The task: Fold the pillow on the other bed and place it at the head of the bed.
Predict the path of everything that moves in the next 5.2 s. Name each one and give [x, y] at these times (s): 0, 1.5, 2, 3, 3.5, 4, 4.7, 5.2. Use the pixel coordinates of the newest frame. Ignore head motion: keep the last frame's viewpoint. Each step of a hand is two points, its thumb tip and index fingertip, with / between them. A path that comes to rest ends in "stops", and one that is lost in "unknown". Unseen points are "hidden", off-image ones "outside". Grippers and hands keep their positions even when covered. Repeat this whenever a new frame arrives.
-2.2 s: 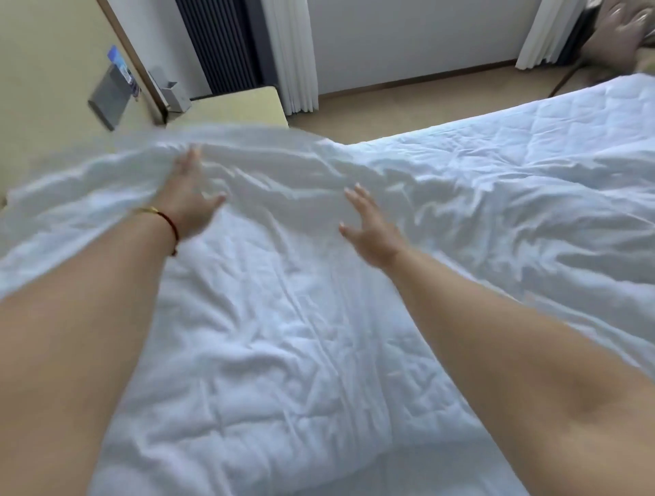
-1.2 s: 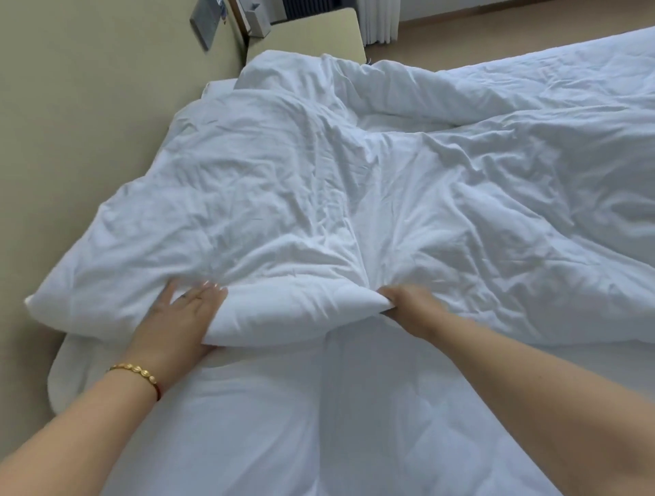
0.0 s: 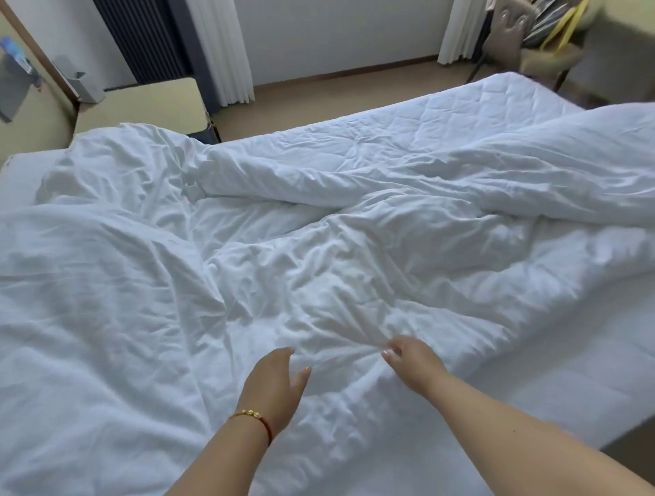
white duvet: [348, 256] [505, 229] [543, 265] [457, 222] [450, 220] [438, 220] [280, 289] [280, 289]
left hand: [307, 361]/[293, 340] [545, 291]/[541, 297] [639, 350]/[636, 369] [472, 239]/[445, 242] [425, 192]/[430, 211] [456, 247]/[437, 232] [442, 299]/[414, 299] [268, 377]/[234, 380]
right hand: [384, 351]/[389, 355] [578, 264]/[578, 263] outside [572, 70]/[553, 76] [537, 152]/[533, 170] [492, 238]/[472, 225] [467, 258]/[467, 262] [352, 230]/[368, 239]

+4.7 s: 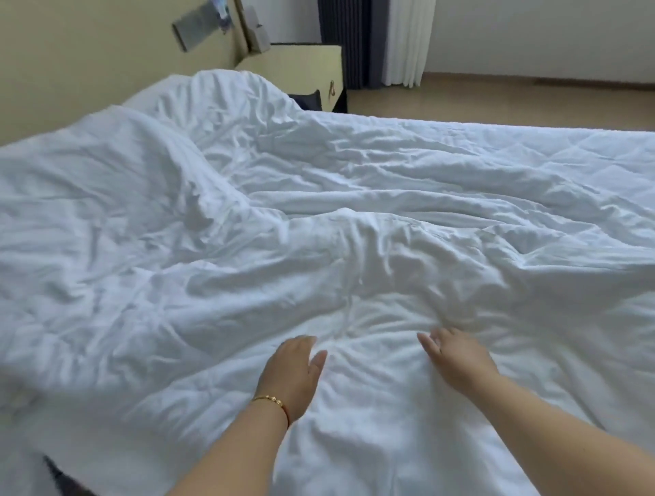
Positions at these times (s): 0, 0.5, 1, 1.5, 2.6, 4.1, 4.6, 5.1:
white duvet: [358, 276] [358, 276] [358, 276] [140, 211] [57, 175] [112, 207] [419, 269] [419, 269]
left hand: [325, 347]/[316, 330] [96, 287]/[93, 276] [20, 193]/[19, 177] [8, 206]/[18, 196] [42, 132]/[71, 144] outside outside [4, 245]/[8, 230]
right hand: [422, 334]/[432, 342] [272, 221]/[290, 239] [143, 154]/[161, 165] [131, 132]/[133, 133] [36, 39]/[36, 25] [89, 88]/[99, 91] [59, 207]/[86, 198] [102, 290]/[151, 291]

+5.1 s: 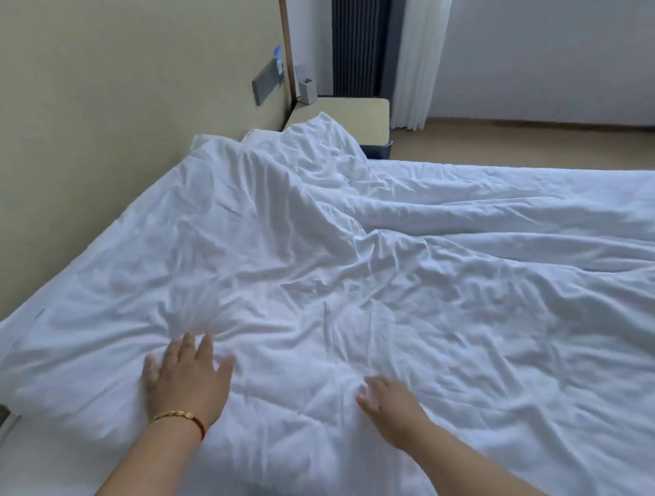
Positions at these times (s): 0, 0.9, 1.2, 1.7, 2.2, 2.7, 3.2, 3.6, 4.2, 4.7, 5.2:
white duvet: [430, 317] [430, 317] [430, 317] [430, 317] [430, 317] outside outside outside outside outside outside
left hand: [227, 349]/[206, 327] outside outside outside outside outside outside outside outside outside outside
right hand: [351, 389]/[363, 377] outside outside outside outside outside outside outside outside outside outside

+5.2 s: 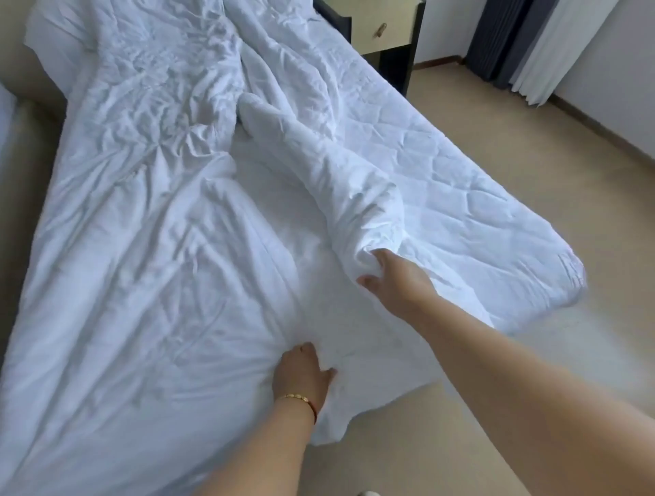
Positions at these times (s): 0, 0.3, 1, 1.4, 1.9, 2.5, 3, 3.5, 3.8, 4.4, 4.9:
white duvet: [225, 205] [220, 213] [118, 201] [119, 232] [115, 203] [136, 203] [154, 239] [164, 219] [104, 188] [325, 163] [325, 163]
left hand: [335, 361]/[314, 352] [373, 430]/[354, 438] unknown
right hand: [360, 274]/[371, 249] [369, 274]/[383, 252] outside [49, 444]/[65, 415] [182, 364]/[202, 334] [285, 325]/[326, 311] [278, 297]/[312, 298] [350, 307]/[386, 310] [228, 278]/[256, 274] outside outside

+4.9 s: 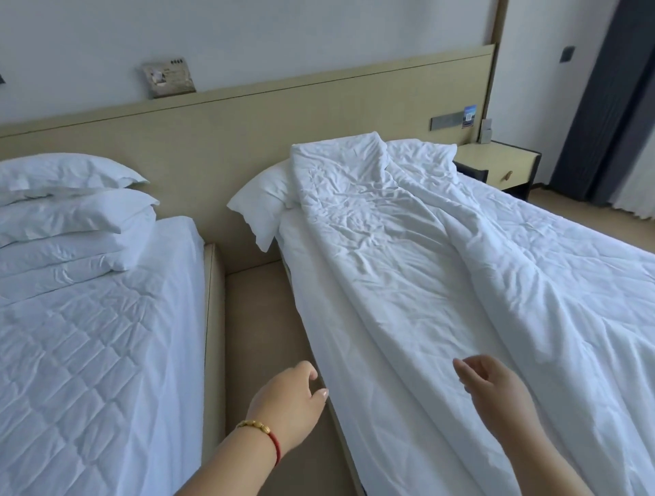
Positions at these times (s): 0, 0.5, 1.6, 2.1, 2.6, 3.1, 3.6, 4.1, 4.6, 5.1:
white duvet: [471, 276] [471, 276] [471, 276] [471, 276] [471, 276] [471, 276] [388, 179] [353, 147] [360, 168] [336, 145]
left hand: [327, 382]/[320, 367] [274, 233]/[274, 229] [322, 145]/[326, 140] [351, 141]/[358, 134] [354, 164]/[360, 163] [355, 168]/[361, 166] [356, 169]/[361, 166] [348, 133]/[352, 136] [334, 129]/[341, 142] [315, 117]/[328, 135]
right hand: [455, 361]/[457, 373] [345, 225]/[345, 232] [357, 149]/[354, 157] [372, 134]/[370, 143] [382, 137]/[382, 144] [384, 145]/[390, 144] [396, 149]/[403, 148] [359, 108]/[362, 109] [353, 152]/[362, 165] [317, 141]/[323, 141]

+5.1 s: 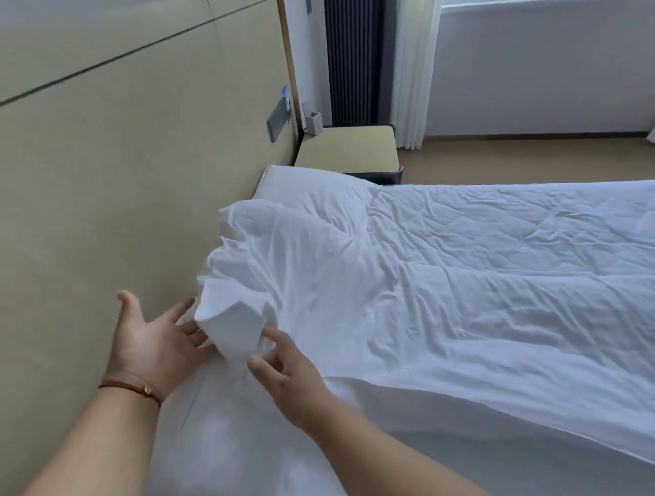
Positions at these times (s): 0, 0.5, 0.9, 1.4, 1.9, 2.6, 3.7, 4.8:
white duvet: [430, 332] [440, 357] [499, 361] outside outside outside [418, 386] outside
left hand: [130, 279]/[210, 289] [355, 418]/[340, 364] [290, 403]/[273, 392] outside/[621, 427] [613, 447]/[598, 444] outside [192, 348]/[136, 390] [602, 358]/[580, 340]
right hand: [248, 358]/[254, 330] [374, 407]/[376, 385] [462, 439]/[465, 436] outside outside outside [307, 384]/[312, 357] [588, 287]/[520, 292]

